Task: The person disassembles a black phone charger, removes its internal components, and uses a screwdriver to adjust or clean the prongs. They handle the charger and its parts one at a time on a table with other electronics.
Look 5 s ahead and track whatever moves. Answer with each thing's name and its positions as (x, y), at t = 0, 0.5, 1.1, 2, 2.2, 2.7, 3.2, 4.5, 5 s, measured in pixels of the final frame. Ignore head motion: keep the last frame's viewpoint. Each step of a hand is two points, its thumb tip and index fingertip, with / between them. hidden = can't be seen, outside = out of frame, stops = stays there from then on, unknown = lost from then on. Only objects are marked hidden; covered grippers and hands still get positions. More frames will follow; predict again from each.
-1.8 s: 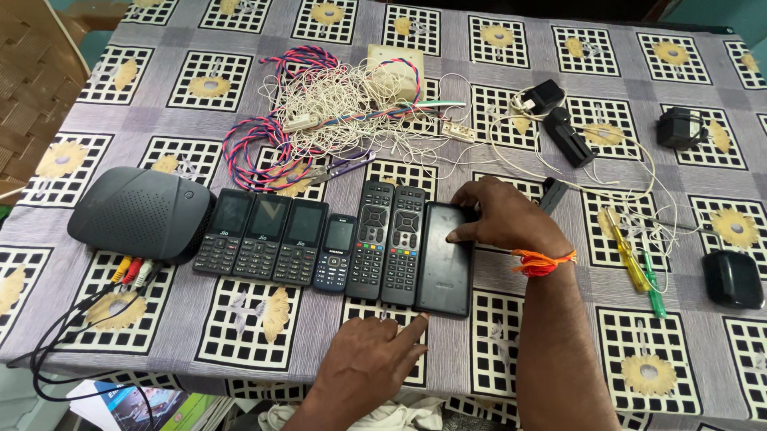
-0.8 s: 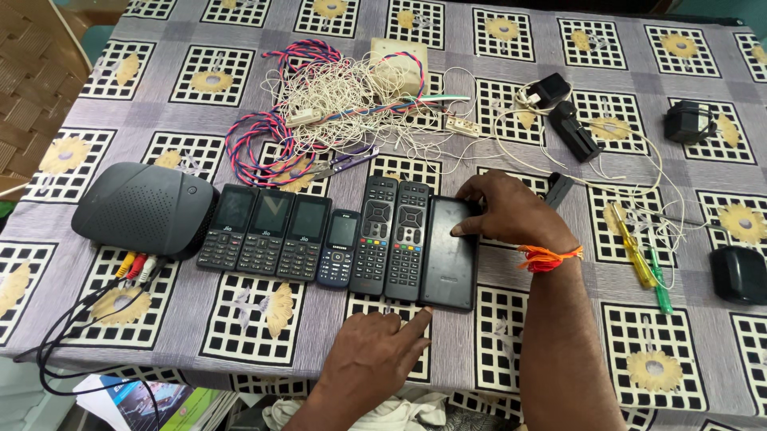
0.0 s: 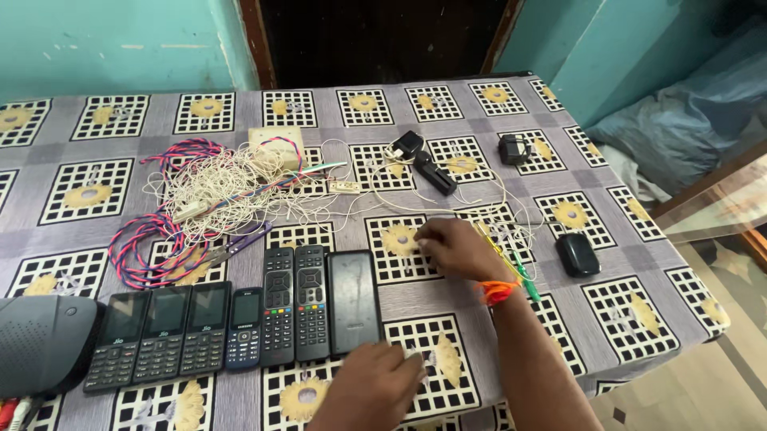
black single-slot battery charger: (435, 175) (435, 175) (438, 186) (389, 224) (386, 225) (383, 226) (383, 229) (389, 246) (392, 250)
left hand: (421, 377)/(414, 369) (473, 351)/(459, 346) (456, 253)/(460, 255) (377, 219)/(382, 203) (374, 221)/(380, 204) (371, 224)/(376, 205) (368, 222)/(379, 207) (378, 223)/(392, 215) (383, 227)/(396, 217)
right hand: (422, 243)/(420, 241) (450, 193)/(457, 177) (456, 196)/(460, 188) (408, 254)/(413, 232) (403, 255)/(398, 209) (403, 254)/(395, 217) (406, 255)/(402, 210) (403, 241)/(402, 192) (404, 236)/(401, 198)

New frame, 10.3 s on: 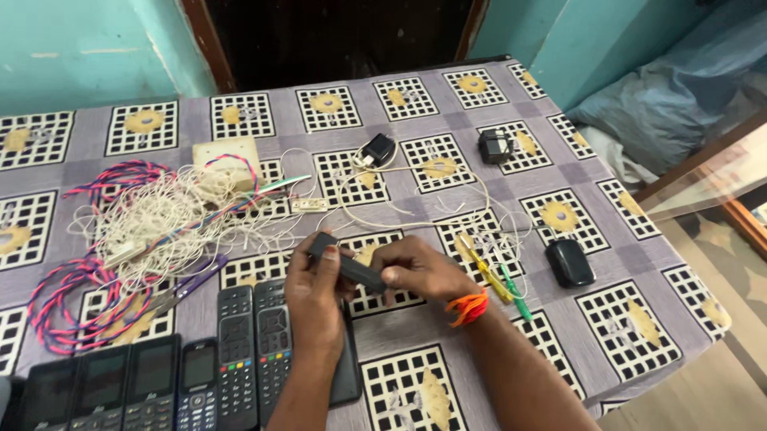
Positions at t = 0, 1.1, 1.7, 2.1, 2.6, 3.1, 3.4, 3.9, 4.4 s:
black single-slot battery charger: (348, 265) (355, 269) (380, 268) (386, 296) (393, 300) stops
black single-slot battery charger: (405, 268) (405, 268) (415, 266) (420, 264) (426, 262) (423, 256) (417, 274) (422, 282) (426, 285)
left hand: (330, 252)/(329, 233) (342, 253)/(338, 233) (325, 259)/(326, 239) (315, 257)/(315, 242) (311, 254)/(313, 241) (327, 258)/(330, 250) (332, 261)/(337, 253) (318, 262)/(325, 258) (287, 272)/(292, 270)
right hand: (382, 277)/(379, 290) (371, 268)/(367, 258) (384, 264)/(384, 257) (388, 295)/(388, 289) (431, 249)/(433, 236) (431, 262)/(413, 223) (429, 274)/(406, 242) (422, 252)/(413, 245) (437, 268)/(412, 268)

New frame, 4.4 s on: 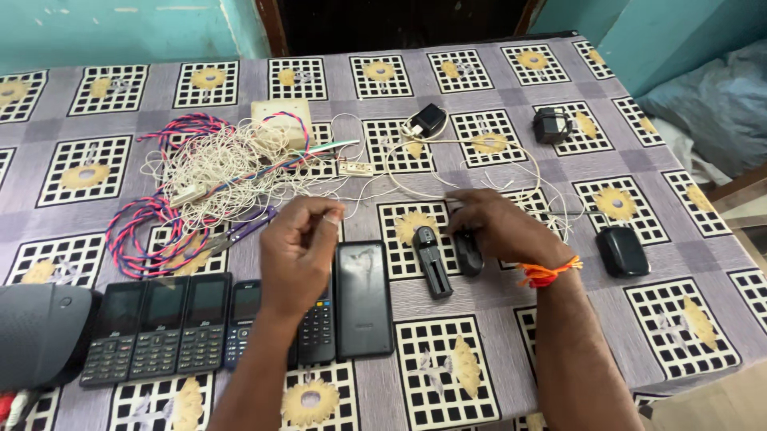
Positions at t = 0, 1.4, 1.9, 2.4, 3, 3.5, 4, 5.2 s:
black single-slot battery charger: (433, 262) (397, 280) (397, 272) (396, 270) (398, 271) (395, 273) (397, 270) (417, 251)
black single-slot battery charger: (466, 247) (439, 216) stops
left hand: (337, 215)/(341, 213) (366, 289)/(366, 268) (381, 298)/(374, 261) (384, 304)/(372, 260) (379, 296)/(370, 262) (353, 267)/(349, 248) (370, 285)/(367, 264) (372, 284)/(369, 269)
right hand: (477, 233)/(452, 230) (401, 261)/(385, 234) (393, 249)/(387, 229) (415, 274)/(377, 226) (412, 259)/(375, 237) (408, 254)/(372, 236) (417, 259)/(374, 244) (431, 265)/(420, 237)

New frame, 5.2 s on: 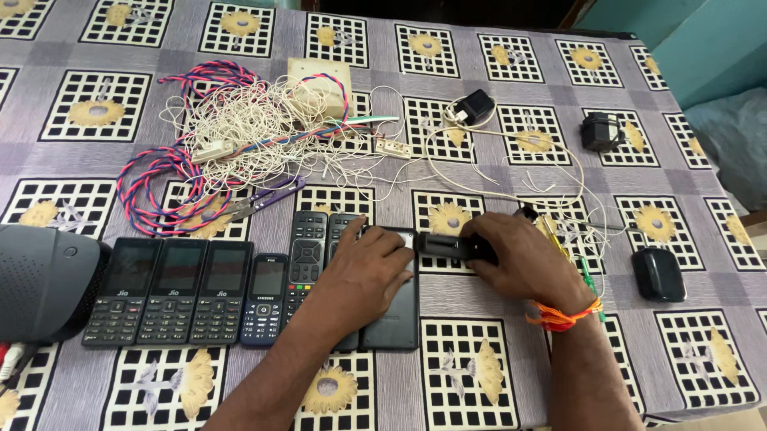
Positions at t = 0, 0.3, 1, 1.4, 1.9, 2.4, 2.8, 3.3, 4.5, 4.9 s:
black single-slot battery charger: (453, 248) (449, 251) (452, 255) (452, 258) (463, 258) (455, 270) (457, 271) (461, 274) (434, 311) (433, 310)
left hand: (408, 278)/(406, 261) (406, 279)/(404, 264) (407, 279)/(405, 263) (406, 279)/(405, 262) (405, 280)/(405, 264) (408, 283)/(406, 268) (409, 289)/(410, 268) (420, 390)/(401, 323) (420, 366)/(396, 323) (424, 366)/(394, 321)
right hand: (472, 266)/(465, 234) (453, 298)/(444, 220) (466, 307)/(436, 215) (441, 291)/(443, 205) (479, 273)/(447, 235) (477, 271)/(443, 234) (473, 317)/(457, 231) (482, 332)/(453, 249) (444, 370)/(425, 276) (445, 362)/(426, 278)

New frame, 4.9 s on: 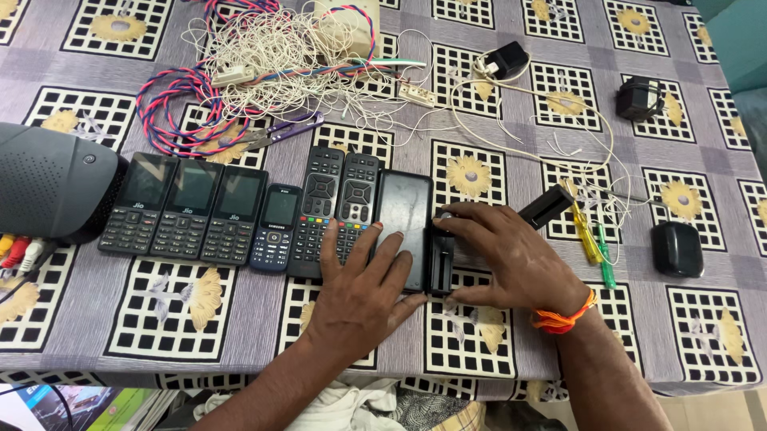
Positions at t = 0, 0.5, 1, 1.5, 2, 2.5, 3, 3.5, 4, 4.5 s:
black single-slot battery charger: (544, 208) (544, 208) (519, 220) (518, 217) (509, 233) (506, 230) (496, 228) (478, 216) (471, 207) (469, 212)
left hand: (426, 305)/(402, 259) (429, 305)/(407, 253) (424, 306)/(405, 253) (424, 303)/(403, 252) (428, 304)/(409, 250) (425, 299)/(407, 249) (434, 311)/(412, 255) (506, 181)/(511, 190) (489, 176)/(504, 170) (483, 186)/(497, 171)
right hand: (447, 301)/(440, 218) (449, 299)/(440, 219) (503, 241)/(517, 182) (560, 209)/(550, 187) (519, 216)/(530, 196) (530, 237)/(530, 185) (503, 268)/(512, 182) (498, 273)/(547, 203) (502, 254)/(515, 205) (489, 258)/(501, 226)

